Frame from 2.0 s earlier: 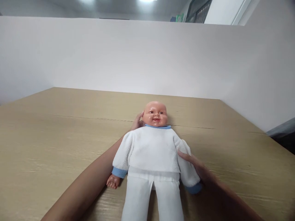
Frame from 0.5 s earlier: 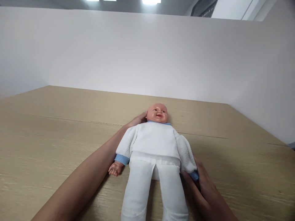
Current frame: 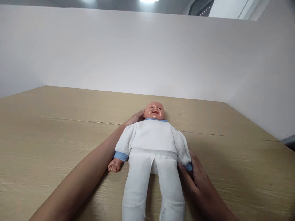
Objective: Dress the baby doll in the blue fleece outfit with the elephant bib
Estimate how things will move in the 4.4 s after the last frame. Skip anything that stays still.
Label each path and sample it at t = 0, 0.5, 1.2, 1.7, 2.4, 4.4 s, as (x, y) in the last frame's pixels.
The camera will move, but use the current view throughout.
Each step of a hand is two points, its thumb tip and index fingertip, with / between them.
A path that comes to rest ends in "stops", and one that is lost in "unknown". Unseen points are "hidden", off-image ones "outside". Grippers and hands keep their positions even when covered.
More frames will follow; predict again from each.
baby doll: (153, 147) (153, 148) (156, 161) stops
left hand: (146, 110)/(152, 111) (137, 113)/(142, 111) outside outside unknown
right hand: (181, 165)/(181, 147) (180, 165)/(184, 145) outside outside unknown

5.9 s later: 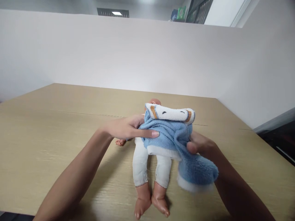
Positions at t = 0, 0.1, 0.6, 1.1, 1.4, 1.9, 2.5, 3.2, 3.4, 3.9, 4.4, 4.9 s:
blue fleece overalls with elephant bib: (171, 138) (168, 139) (154, 190) (150, 179) (149, 173) (145, 186) (150, 168) (157, 171) (161, 170) (163, 174) (165, 173) (164, 168)
left hand: (157, 139)/(157, 137) (158, 144)/(161, 142) (149, 206)/(147, 190) (143, 175)/(143, 172) (140, 172)/(140, 163) (136, 191)/(135, 188) (133, 163)/(137, 156) (153, 165)/(154, 157) (156, 169)/(161, 159) (158, 178)/(163, 171) (158, 172)/(169, 165) (158, 169)/(167, 164)
right hand: (183, 152)/(156, 138) (176, 161)/(154, 138) (158, 210)/(151, 183) (158, 180)/(155, 170) (156, 174)/(155, 168) (147, 187)/(145, 169) (154, 178)/(150, 157) (166, 154)/(157, 151) (175, 147)/(165, 142) (173, 166)/(167, 160) (179, 178)/(166, 168) (189, 182)/(165, 170)

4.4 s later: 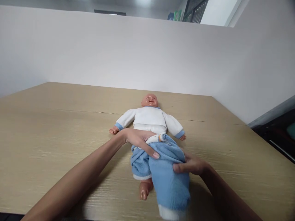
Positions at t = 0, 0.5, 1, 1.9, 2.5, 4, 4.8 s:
blue fleece overalls with elephant bib: (161, 165) (160, 159) (158, 154) (160, 176) (160, 173) (152, 154) (149, 146)
left hand: (153, 163)/(165, 157) (154, 160)/(163, 156) (150, 164)/(166, 151) (157, 181)/(162, 158) (162, 180)/(164, 154) unknown
right hand: (175, 168)/(163, 161) (185, 171)/(162, 162) (180, 164)/(163, 151) (169, 190)/(174, 178) (171, 183)/(171, 171) (169, 140)/(163, 136) (167, 127)/(163, 128)

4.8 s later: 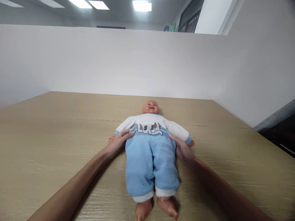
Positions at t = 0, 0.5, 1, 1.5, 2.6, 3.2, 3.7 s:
left hand: (135, 132)/(136, 136) (134, 136)/(137, 135) (135, 135)/(137, 135) (135, 132)/(137, 132) (133, 137)/(130, 138) (135, 127)/(136, 129) (136, 131)/(137, 129)
right hand: (169, 134)/(165, 135) (169, 141)/(163, 139) (169, 141)/(163, 137) (169, 134)/(168, 138) (172, 136)/(164, 137) (170, 130)/(170, 133) (169, 134)/(165, 132)

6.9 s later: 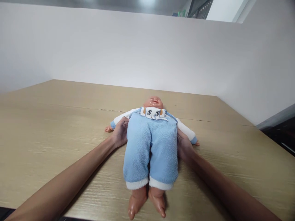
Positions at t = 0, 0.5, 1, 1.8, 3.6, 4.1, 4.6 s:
right hand: (173, 126)/(167, 130) (176, 125)/(171, 125) (180, 125)/(175, 130) (132, 118)/(125, 116) (151, 114)/(151, 110) stops

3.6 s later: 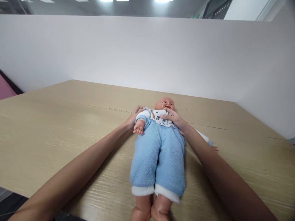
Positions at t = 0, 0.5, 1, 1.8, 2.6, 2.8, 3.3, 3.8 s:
right hand: (160, 117)/(161, 113) (161, 117)/(162, 112) (162, 116)/(163, 112) (170, 124)/(173, 124) (203, 135)/(205, 126) (189, 122)/(192, 115) (182, 127)/(182, 125) (188, 124)/(188, 128)

